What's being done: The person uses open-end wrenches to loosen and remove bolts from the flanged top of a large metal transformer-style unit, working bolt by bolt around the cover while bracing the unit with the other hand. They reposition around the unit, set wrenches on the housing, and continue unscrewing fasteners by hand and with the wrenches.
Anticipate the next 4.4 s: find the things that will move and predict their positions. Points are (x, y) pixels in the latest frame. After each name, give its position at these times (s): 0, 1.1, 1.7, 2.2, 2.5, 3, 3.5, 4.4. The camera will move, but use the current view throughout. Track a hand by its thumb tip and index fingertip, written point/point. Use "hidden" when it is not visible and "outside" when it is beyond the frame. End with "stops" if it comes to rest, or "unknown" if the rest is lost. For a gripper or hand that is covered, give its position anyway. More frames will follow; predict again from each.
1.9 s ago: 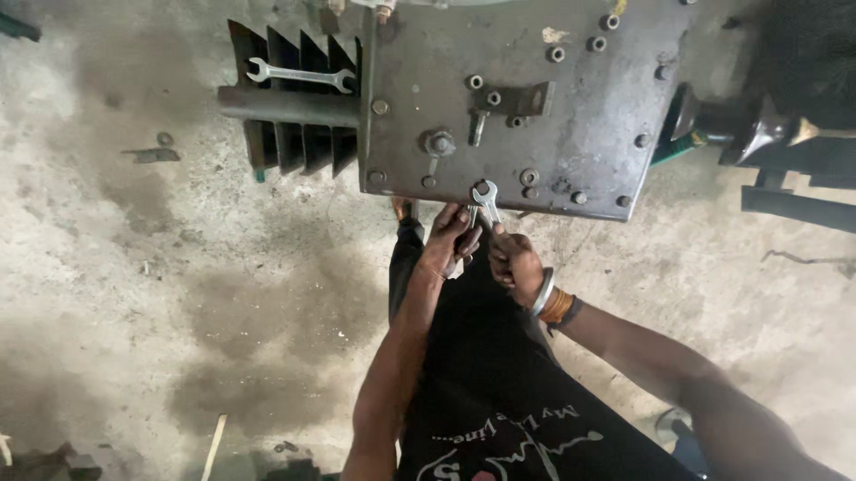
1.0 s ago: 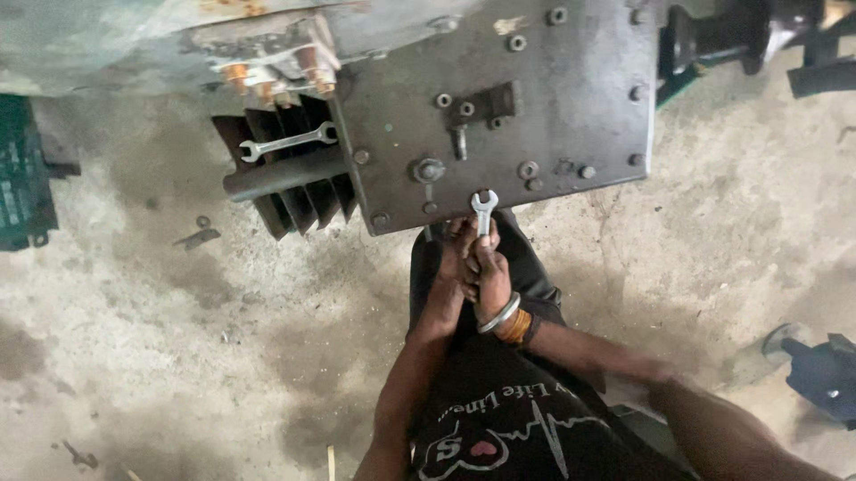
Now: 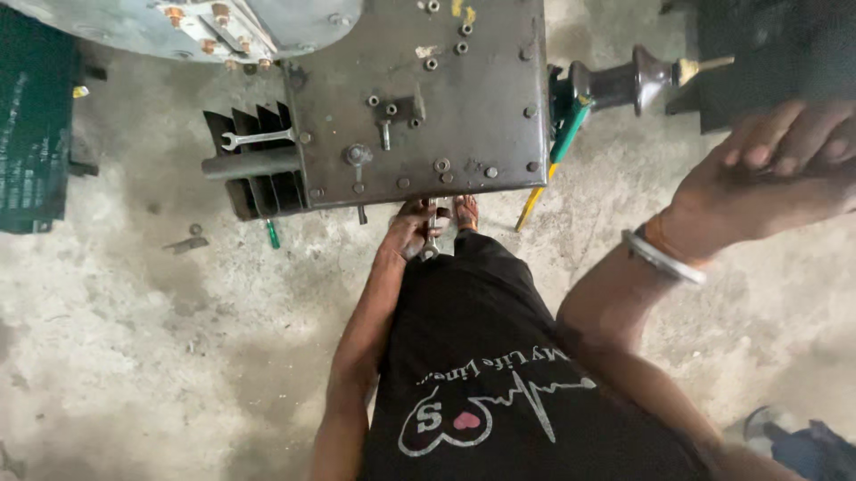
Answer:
small silver open-end wrench: (431, 228) (410, 222) (411, 227) (410, 208) (387, 210) (381, 208) (437, 203) (387, 236)
steel hex nut: (391, 110) (391, 110) (434, 147) (468, 177) (491, 198) hidden hidden hidden
left hand: (437, 206)/(437, 199) (416, 226)/(421, 212) (416, 229)/(419, 219) (415, 208)/(415, 190) (431, 193)/(454, 162) (424, 187)/(449, 156) (417, 198)/(435, 168) (420, 218)/(438, 176)
right hand: outside/(808, 164) (493, 125)/(495, 117) (399, 126)/(393, 109) (477, 178)/(475, 175) (500, 202)/(490, 190) (457, 185)/(448, 181) (451, 161)/(436, 165) (451, 172)/(437, 179)

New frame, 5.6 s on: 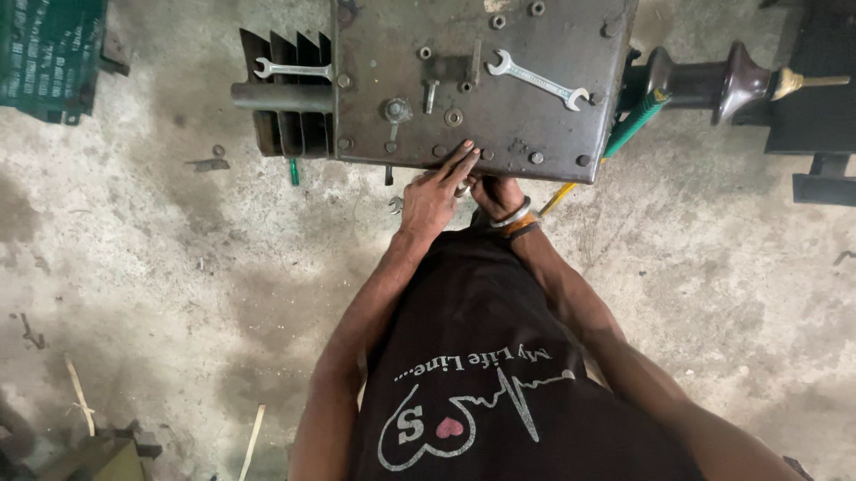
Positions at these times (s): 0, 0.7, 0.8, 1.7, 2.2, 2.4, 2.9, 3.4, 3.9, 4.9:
large silver open-end wrench: (538, 80) (538, 80) (538, 80) (539, 136) (508, 125) (525, 143) (481, 172) (516, 94) (566, 136) (518, 103)
small silver open-end wrench: (405, 202) (439, 230) (453, 218) (458, 209) (450, 209) (455, 208) (472, 200) (490, 192) (482, 194) (486, 186)
hex-head cover bolt: (487, 154) (487, 154) (487, 154) (487, 154) (484, 156) (486, 157) (512, 145) (520, 130) stops
left hand: (453, 188)/(475, 146) (446, 220)/(453, 195) (456, 209)/(461, 188) (476, 174)/(480, 175) (470, 178)/(472, 179) (473, 175)/(475, 179) (499, 167)/(499, 162) (517, 152)/(517, 147) (502, 158)/(502, 161) (507, 152)/(507, 154)
right hand: (491, 138)/(468, 129) (519, 208)/(514, 209) (555, 163)/(554, 160) (552, 136)/(551, 124) (512, 119)/(514, 112) (525, 145)/(532, 127) (453, 200)/(446, 187) (486, 38)/(501, 30) (602, 99)/(609, 78) (479, 34)/(475, 22)

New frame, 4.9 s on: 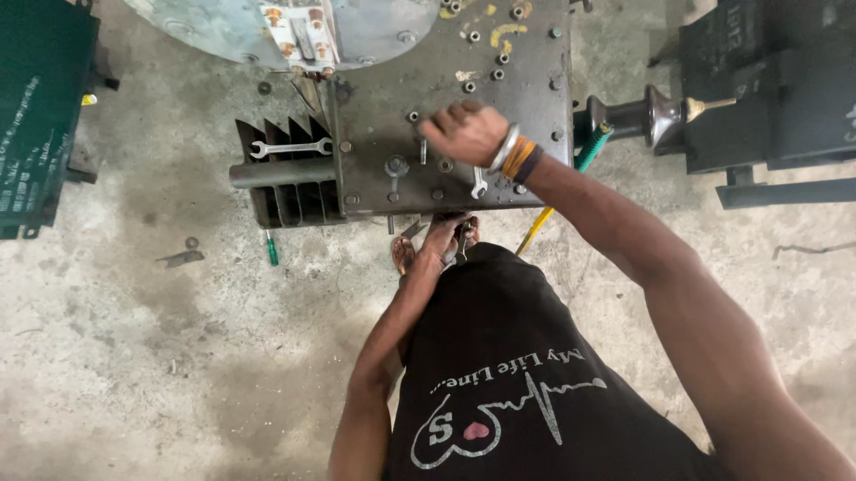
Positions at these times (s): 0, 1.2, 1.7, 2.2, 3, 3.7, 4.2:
large silver open-end wrench: (479, 171) (471, 186) (490, 160) (479, 232) (472, 181) (534, 228) (533, 227)
right hand: (439, 125)/(435, 118) (423, 136)/(414, 117) (493, 113)/(486, 99) (485, 277)/(483, 267) (429, 118)/(424, 101) (559, 193)/(568, 190) (549, 243)/(540, 231)

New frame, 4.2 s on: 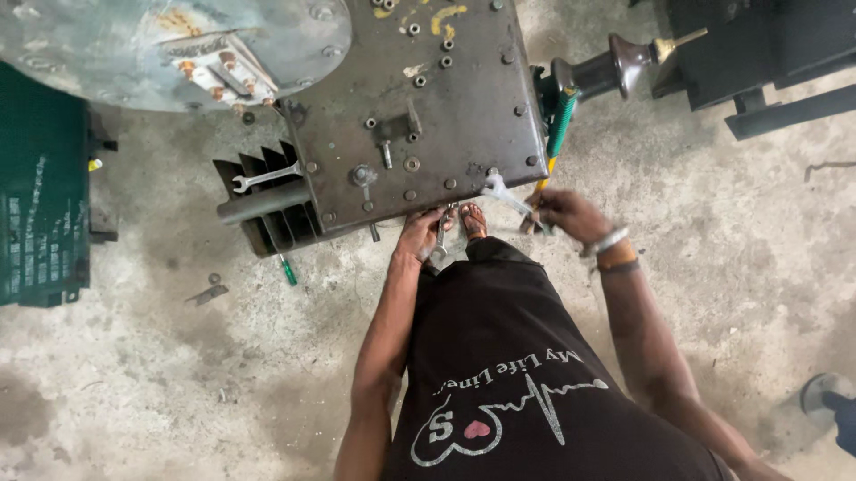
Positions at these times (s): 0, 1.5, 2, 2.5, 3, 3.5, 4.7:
large silver open-end wrench: (516, 203) (429, 191) (443, 169) (485, 177) (442, 205) (441, 172) (422, 201)
hex-head cover bolt: (449, 183) (449, 180) (448, 179) (449, 182) (451, 181) hidden (431, 197)
left hand: (444, 206)/(448, 198) (441, 202)/(440, 194) (448, 199)/(445, 189) (445, 201)/(446, 194) (449, 206)/(456, 202) (440, 190)/(444, 193) (392, 206)/(427, 204)
right hand: (536, 216)/(525, 206) (397, 224)/(383, 208) (409, 122)/(397, 103) (514, 166)/(522, 163) (417, 254)/(411, 245) (394, 141)/(381, 131) (352, 228)/(352, 220)

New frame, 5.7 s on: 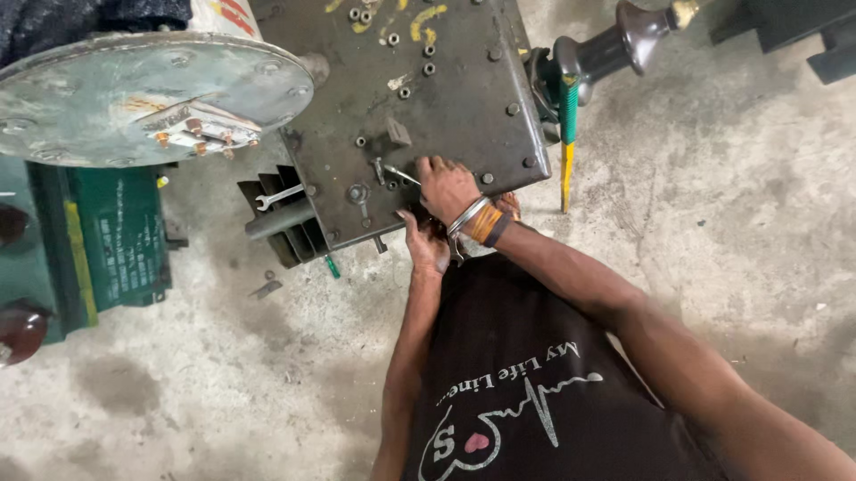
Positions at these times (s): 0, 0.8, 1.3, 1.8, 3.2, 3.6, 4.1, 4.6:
large silver open-end wrench: (409, 178) (494, 190) (475, 169) (438, 221) (489, 204) (501, 202) (472, 221) (489, 212)
hex-head cover bolt: hidden (448, 188) (449, 186) (460, 187) (465, 190) (477, 189) (463, 192) (466, 192)
left hand: (399, 207)/(432, 197) (448, 209)/(448, 199) (446, 209)/(451, 198) (442, 214)/(452, 205) (455, 217)/(464, 211) (462, 214)/(470, 207) (463, 216)/(468, 214) (457, 218)/(463, 217)
right hand: (425, 182)/(428, 165) (503, 198)/(496, 183) (475, 165)/(476, 149) (432, 222)/(429, 232) (502, 215)/(497, 227) (507, 209)/(516, 226) (475, 243)/(473, 250) (495, 212)/(499, 233)

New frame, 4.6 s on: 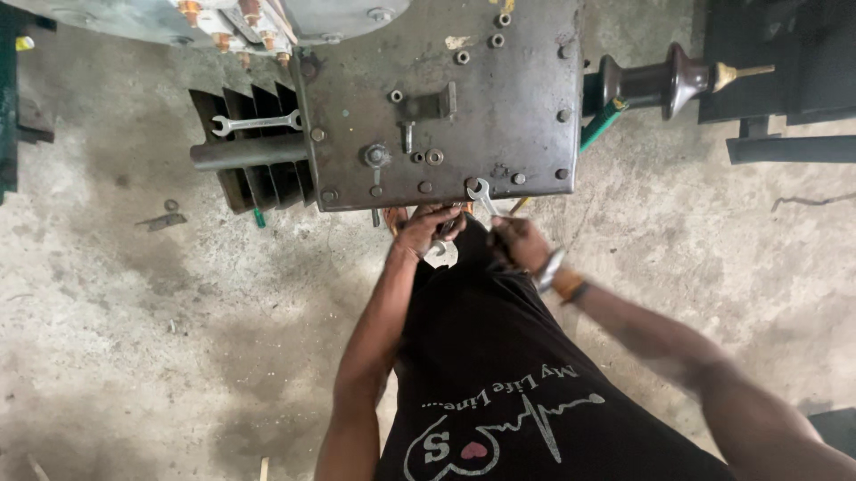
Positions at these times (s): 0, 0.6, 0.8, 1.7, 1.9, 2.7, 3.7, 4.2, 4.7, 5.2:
large silver open-end wrench: (491, 211) (506, 210) (510, 194) (509, 208) (512, 192) (497, 215) (435, 242) (501, 167) (493, 211) (461, 218)
small silver open-end wrench: (443, 234) (441, 237) (430, 235) (437, 230) (433, 228) (444, 234) (464, 218) (440, 228) (460, 239) (439, 256)
right hand: (499, 213)/(495, 235) (506, 221)/(496, 238) (519, 200)/(522, 223) (514, 227)/(509, 232) (527, 201)/(531, 212) (507, 232)/(500, 232) (456, 253)/(445, 252) (511, 160)/(520, 150) (502, 215)/(500, 236) (454, 233)/(442, 251)

